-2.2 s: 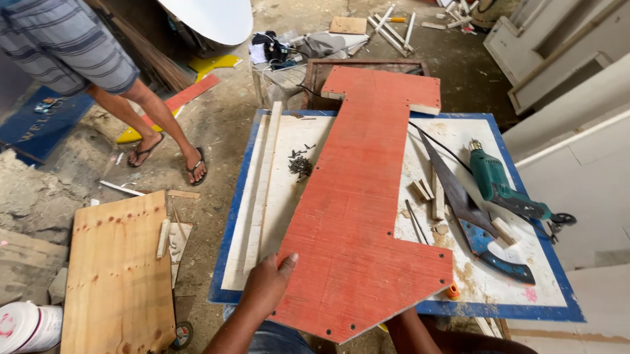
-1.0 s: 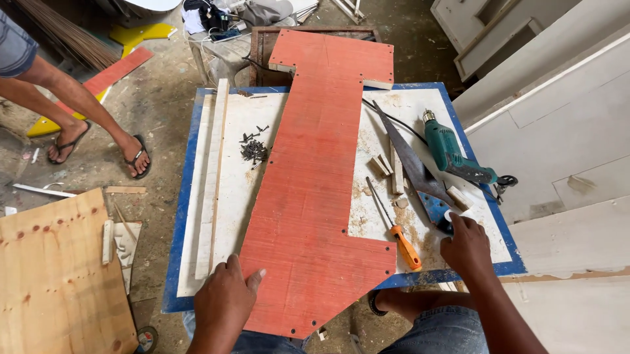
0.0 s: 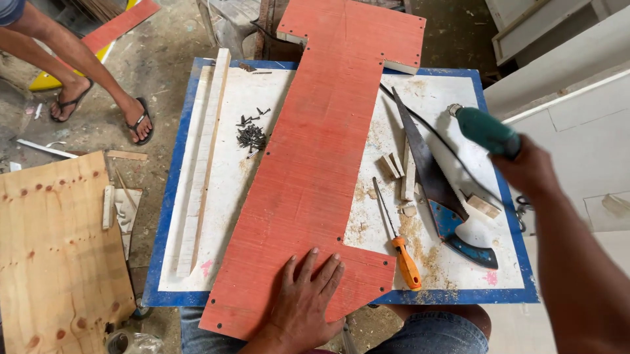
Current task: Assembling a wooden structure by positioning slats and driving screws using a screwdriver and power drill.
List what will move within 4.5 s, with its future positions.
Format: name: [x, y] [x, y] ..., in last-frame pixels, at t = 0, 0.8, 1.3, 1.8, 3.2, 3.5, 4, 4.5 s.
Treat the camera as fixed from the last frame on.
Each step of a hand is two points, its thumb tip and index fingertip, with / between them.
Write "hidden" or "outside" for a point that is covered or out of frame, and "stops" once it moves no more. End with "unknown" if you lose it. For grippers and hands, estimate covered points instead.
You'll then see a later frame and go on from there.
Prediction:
green power drill: [492, 135] [412, 254] [371, 252] [367, 247] [349, 246] [343, 250] [340, 249] [419, 223]
right hand: [494, 158]/[508, 139] [454, 280]/[445, 230] [423, 274]/[410, 215] [422, 270]/[406, 213] [398, 262]/[377, 217] [393, 267]/[371, 224] [385, 265]/[366, 222] [475, 254]/[456, 184]

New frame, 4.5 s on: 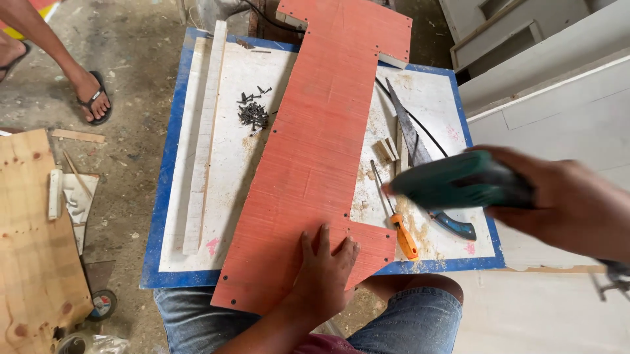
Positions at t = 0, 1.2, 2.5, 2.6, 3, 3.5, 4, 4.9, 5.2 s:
green power drill: [458, 183] [446, 129] [447, 136] stops
orange-handled screwdriver: [397, 218] [397, 218] [397, 218] [397, 218] [397, 218] [397, 218] [397, 218] [412, 217] [448, 202]
small black screw: hidden hidden [327, 174] [353, 202] [352, 227] hidden hidden [354, 227] [354, 227]
right hand: [492, 213]/[475, 155] [456, 144]/[458, 131] [326, 176]/[325, 175] [354, 206]/[349, 199] [355, 229]/[359, 237] [360, 228]/[356, 232] [358, 229]/[356, 230] [405, 240]/[407, 240] [461, 224]/[469, 211]

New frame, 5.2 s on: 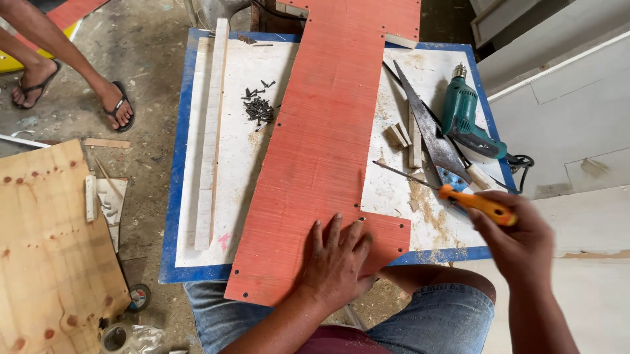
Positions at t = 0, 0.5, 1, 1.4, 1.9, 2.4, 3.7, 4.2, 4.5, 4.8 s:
orange-handled screwdriver: [445, 192] [469, 206] [440, 202] [446, 192] [434, 193] [403, 207] [443, 222] [442, 211] [435, 240] [412, 218]
left hand: [376, 278]/[367, 236] [373, 280]/[367, 236] [372, 280]/[367, 236] [371, 280]/[367, 236] [372, 280]/[367, 235] [371, 279]/[366, 236] [416, 213]/[401, 179] [414, 201]/[406, 190] [403, 193]/[398, 193] [418, 207]/[414, 216]
right hand: [476, 213]/[484, 198] [470, 179]/[466, 184] [432, 177]/[429, 180] [439, 173]/[436, 178] [426, 174]/[425, 178] [418, 195]/[387, 176] [389, 167]/[408, 196] [427, 128]/[405, 121] [383, 218]/[368, 213] [392, 170]/[366, 160]

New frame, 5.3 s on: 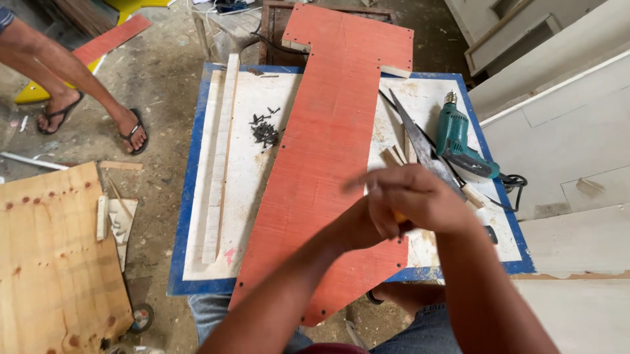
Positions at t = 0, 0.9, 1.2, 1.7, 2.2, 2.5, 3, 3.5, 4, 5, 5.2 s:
orange-handled screwdriver: [393, 216] [393, 226] [388, 208] [394, 216] [392, 229] [383, 209] [383, 218] [393, 232] [384, 230] [397, 214] [386, 208]
left hand: [407, 211]/[393, 219] [392, 218]/[385, 220] [395, 219]/[390, 226] [408, 210]/[397, 216] [392, 233]/[404, 229] [398, 215]/[390, 221] [380, 219]/[380, 231] [409, 213]/[414, 228] [389, 212]/[388, 221] [405, 206]/[400, 219] [379, 212]/[379, 227]
right hand: [383, 190]/[350, 177] [381, 206]/[357, 218] [405, 171]/[382, 154] [390, 180]/[362, 170] [382, 209]/[352, 212] [399, 170]/[375, 152] [384, 191]/[353, 179] [381, 213]/[358, 224] [372, 216]/[351, 219] [403, 169]/[379, 153] [398, 156]/[377, 143]

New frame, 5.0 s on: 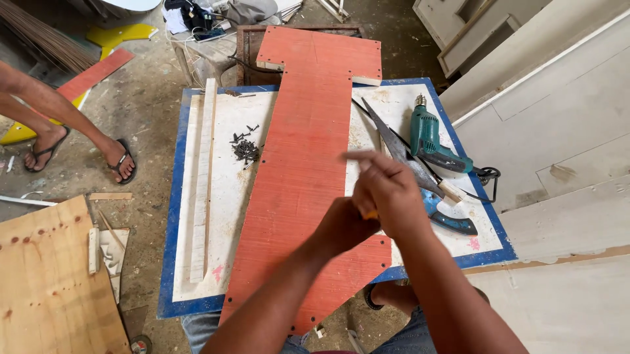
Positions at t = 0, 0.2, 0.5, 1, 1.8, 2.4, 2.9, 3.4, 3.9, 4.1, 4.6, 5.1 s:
orange-handled screwdriver: [368, 215] [360, 211] [366, 201] [356, 210] [360, 202] [361, 225] [363, 228] [361, 226] [368, 222] [367, 209] [356, 204] [355, 208]
left hand: [378, 207]/[375, 220] [359, 216]/[360, 231] [368, 210]/[370, 216] [366, 209]/[364, 220] [363, 210]/[358, 227] [366, 213]/[360, 222] [353, 215]/[348, 227] [361, 210]/[355, 216] [363, 222]/[363, 229] [372, 214]/[369, 222] [360, 214]/[358, 222] [369, 220]/[363, 227]
right hand: [366, 172]/[342, 159] [361, 160]/[341, 150] [375, 156]/[356, 141] [362, 173]/[343, 153] [364, 166]/[346, 146] [346, 196]/[321, 189] [342, 211]/[318, 213] [339, 217]/[314, 219] [343, 218]/[323, 202] [368, 165]/[353, 151] [355, 163]/[337, 149] [351, 172]/[331, 154]

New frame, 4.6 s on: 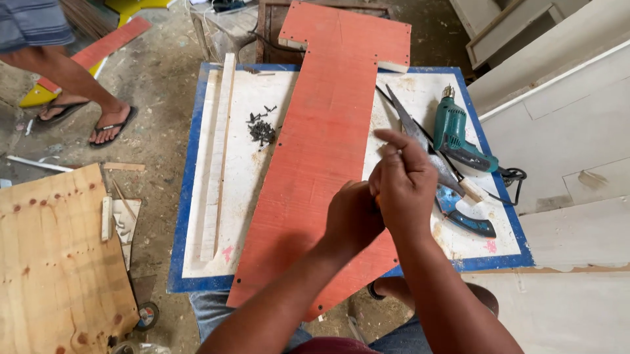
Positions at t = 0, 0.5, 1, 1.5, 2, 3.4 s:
left hand: [377, 209]/[375, 217] [387, 217]/[380, 223] [386, 211]/[384, 216] [382, 208]/[380, 220] [397, 205]/[391, 215] [383, 202]/[380, 197]
right hand: [382, 157]/[364, 141] [378, 166]/[358, 145] [399, 153]/[381, 138] [382, 173]/[362, 155] [396, 162]/[378, 147] [386, 145]/[368, 131]

